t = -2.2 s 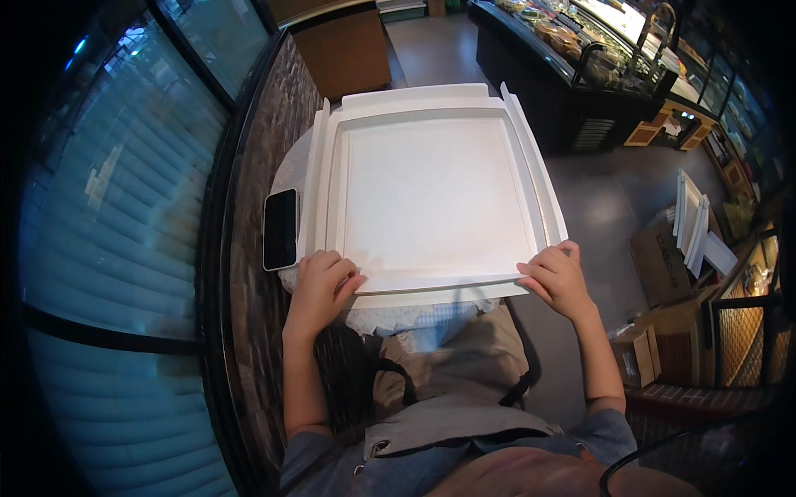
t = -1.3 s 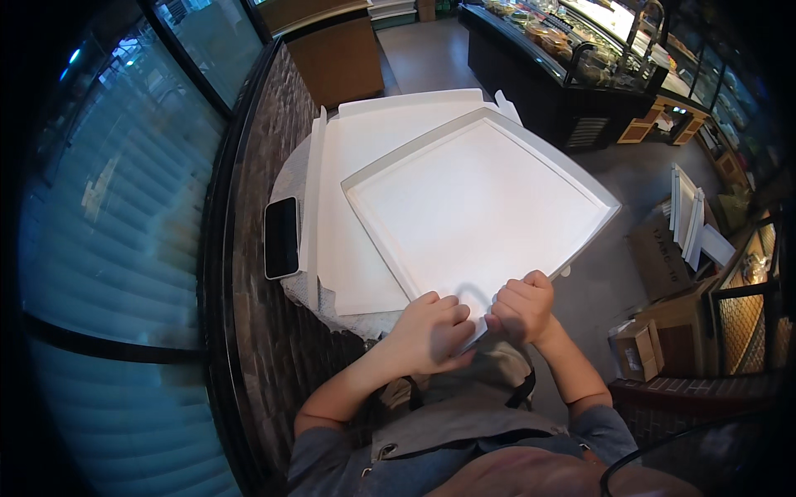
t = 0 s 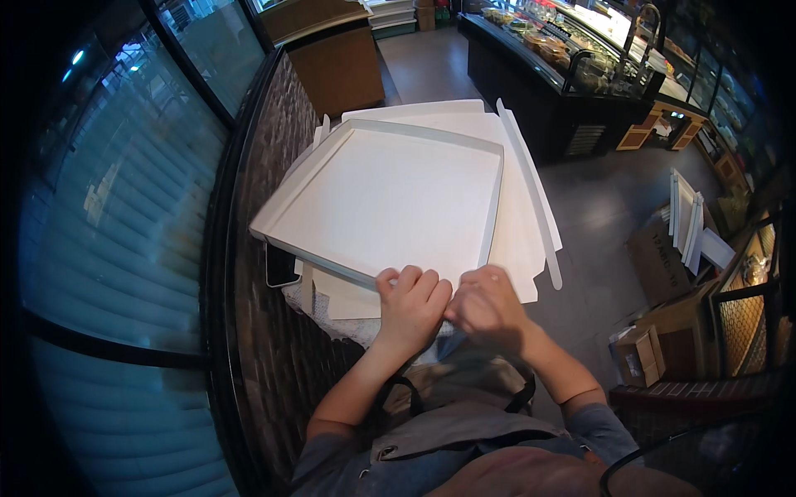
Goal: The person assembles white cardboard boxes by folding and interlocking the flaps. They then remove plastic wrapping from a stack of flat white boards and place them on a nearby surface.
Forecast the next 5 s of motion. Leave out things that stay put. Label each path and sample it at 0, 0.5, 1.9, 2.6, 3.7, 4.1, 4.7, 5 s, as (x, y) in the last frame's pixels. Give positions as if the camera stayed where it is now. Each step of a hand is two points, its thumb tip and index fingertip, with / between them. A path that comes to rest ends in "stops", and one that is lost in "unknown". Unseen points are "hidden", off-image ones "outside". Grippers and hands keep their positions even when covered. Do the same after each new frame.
white cardboard box tray: (396, 205) (385, 207) (355, 173) (162, 193) (201, 210) stops
white cardboard box blank with flaps: (433, 209) (433, 209) (433, 209) (433, 209) (437, 212) (448, 214) (426, 211) (447, 213)
left hand: (440, 295)/(437, 293) (413, 298)/(405, 305) (380, 291)/(338, 263) (234, 295)/(201, 306) (329, 272)/(306, 244) (356, 274)/(356, 256) (315, 268)/(295, 242) (329, 269)/(320, 238)
right hand: (453, 312)/(462, 300) (422, 338)/(440, 309) (410, 332)/(411, 323) (492, 272)/(506, 232) (568, 259)/(566, 241) (568, 255)/(550, 239) (546, 252)/(539, 242) (576, 248)/(562, 233)

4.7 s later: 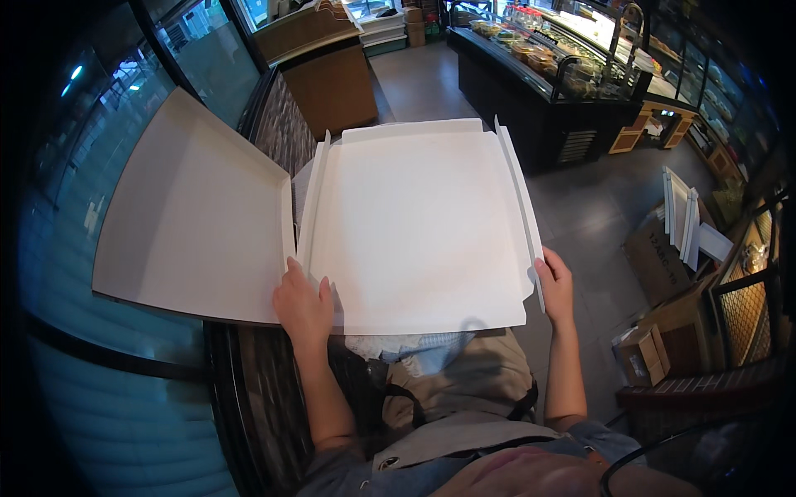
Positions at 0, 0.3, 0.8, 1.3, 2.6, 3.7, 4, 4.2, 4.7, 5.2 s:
white cardboard box blank with flaps: (420, 224) (440, 225) (453, 229) (462, 236) (449, 195) (435, 220) (436, 216) (447, 216) stops
left hand: (315, 283)/(295, 259) (328, 284)/(319, 254) (300, 278)/(312, 255) (270, 295)/(314, 282) (260, 268)/(268, 259) (410, 318)/(388, 319) (428, 325)/(406, 328) (456, 328)/(441, 329) (461, 360)/(464, 340) (460, 356)/(463, 349)
right hand: (541, 258)/(534, 249) (570, 252)/(556, 238) (608, 260)/(586, 235) (660, 263)/(617, 251) (640, 246)/(615, 218) (530, 269)/(541, 279) (499, 282)/(509, 285) (461, 338)/(462, 321) (483, 343)/(500, 321) (478, 342)/(497, 322)

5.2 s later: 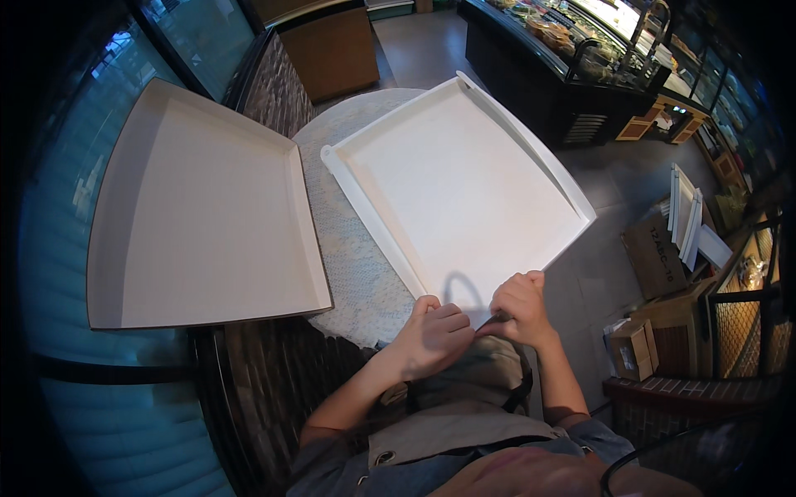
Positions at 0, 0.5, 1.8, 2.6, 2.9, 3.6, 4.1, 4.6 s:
white cardboard box blank with flaps: (458, 199) (459, 201) (455, 186) (461, 188) (462, 189) (569, 206) (538, 234) (521, 216)
left hand: (460, 347)/(463, 341) (461, 342)/(463, 340) (466, 329)/(478, 300) (468, 328)/(463, 310) (468, 330)/(459, 322) (418, 261)/(407, 251) (422, 236)/(327, 209) (359, 293)/(378, 218)
right hand: (478, 333)/(501, 313) (477, 334)/(499, 316) (476, 330)/(479, 296) (459, 339)/(475, 319) (466, 323)/(483, 293) (645, 199)/(637, 178) (669, 168)/(658, 148) (707, 214)/(683, 158)

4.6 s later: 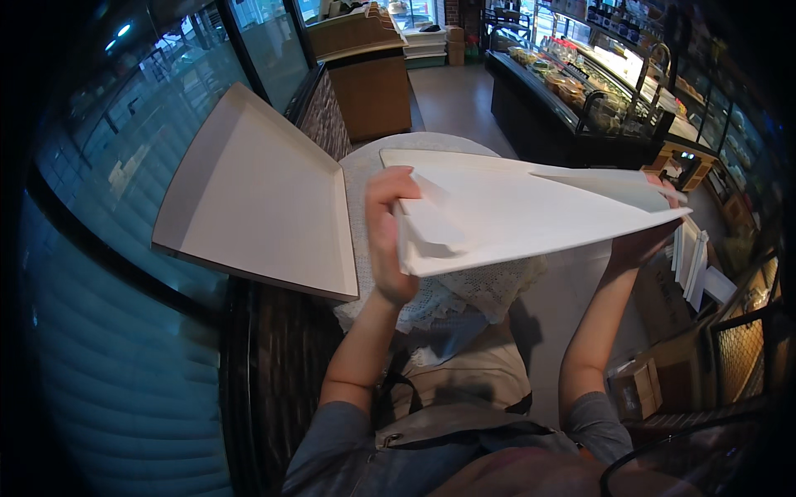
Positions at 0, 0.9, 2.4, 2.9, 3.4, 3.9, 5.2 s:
white cardboard box blank with flaps: (516, 211) (467, 198) (451, 229) (464, 244) (462, 247) (470, 230) (455, 238)
left hand: (400, 231)/(416, 192) (292, 233)/(279, 222) (422, 315)/(410, 313) (461, 359)/(452, 335) (462, 357)/(455, 350) (395, 289)/(400, 282) (465, 341)/(465, 320)
right hand: (683, 218)/(660, 176) (671, 266)/(666, 218) (535, 288)/(547, 282) (480, 348)/(493, 328) (480, 344)/(493, 326) (542, 300)/(551, 287) (471, 349)/(481, 334)

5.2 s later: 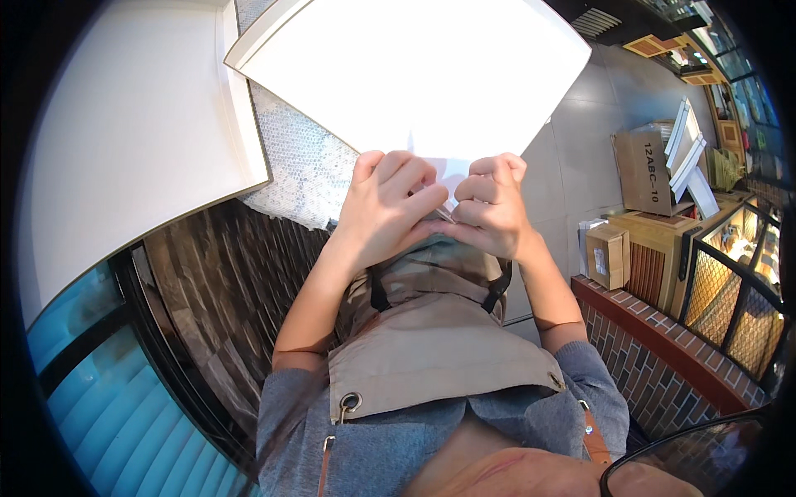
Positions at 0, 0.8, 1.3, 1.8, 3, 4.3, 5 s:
white cardboard box tray: (134, 130) (134, 130) (160, 119) (537, 98) (637, 105) (688, 233) (683, 241)
white cardboard box blank with flaps: (417, 68) (410, 54) outside (650, 137) (662, 117) (693, 241) (689, 252)
small bunch of white cardboard trays: (688, 162) (688, 162) (688, 162) (688, 162) (688, 162) (688, 162) (672, 174)
left hand: (435, 224)/(435, 199) (222, 219)/(151, 274) (209, 191)/(160, 191) (535, 236)/(534, 191) (651, 99)/(645, 73) (696, 206)/(683, 197) (672, 144)/(666, 137)
right hand: (443, 232)/(457, 214) (441, 207)/(442, 196) (469, 255)/(486, 247) (514, 307)/(527, 298) (652, 186)/(642, 184) (680, 270)/(668, 278) (686, 246)/(683, 268)

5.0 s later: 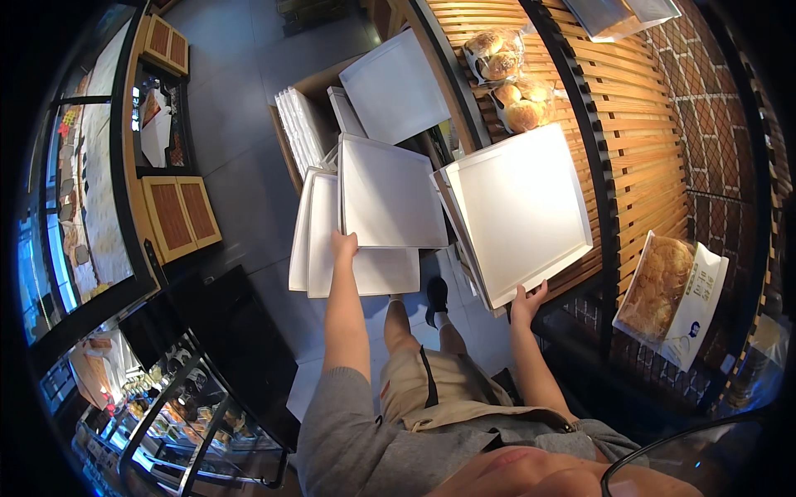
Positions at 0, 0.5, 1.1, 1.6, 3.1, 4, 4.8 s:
small bunch of white cardboard trays: (389, 193) (336, 223) (513, 239) (533, 220) (541, 225) hidden hidden
stack of white cardboard trays: (348, 248) (348, 248) (348, 248) (361, 236) (386, 248) (531, 239) (531, 239)
plastic-wrapped stack of white boards: (298, 130) (298, 130) (298, 130) (298, 130) (298, 130) (323, 185) (322, 182)
left hand: (355, 234)/(345, 235) (251, 298)/(245, 278) (448, 200)/(429, 183) (322, 269)/(283, 261) (275, 257)/(277, 246) (360, 261)/(343, 262) (354, 228)/(325, 232)
right hand: (520, 285)/(544, 279) (527, 284)/(546, 285) (556, 292)/(543, 283) (562, 283)/(549, 279) (540, 301)/(544, 291) (513, 347)/(498, 345) (462, 352)/(457, 351)

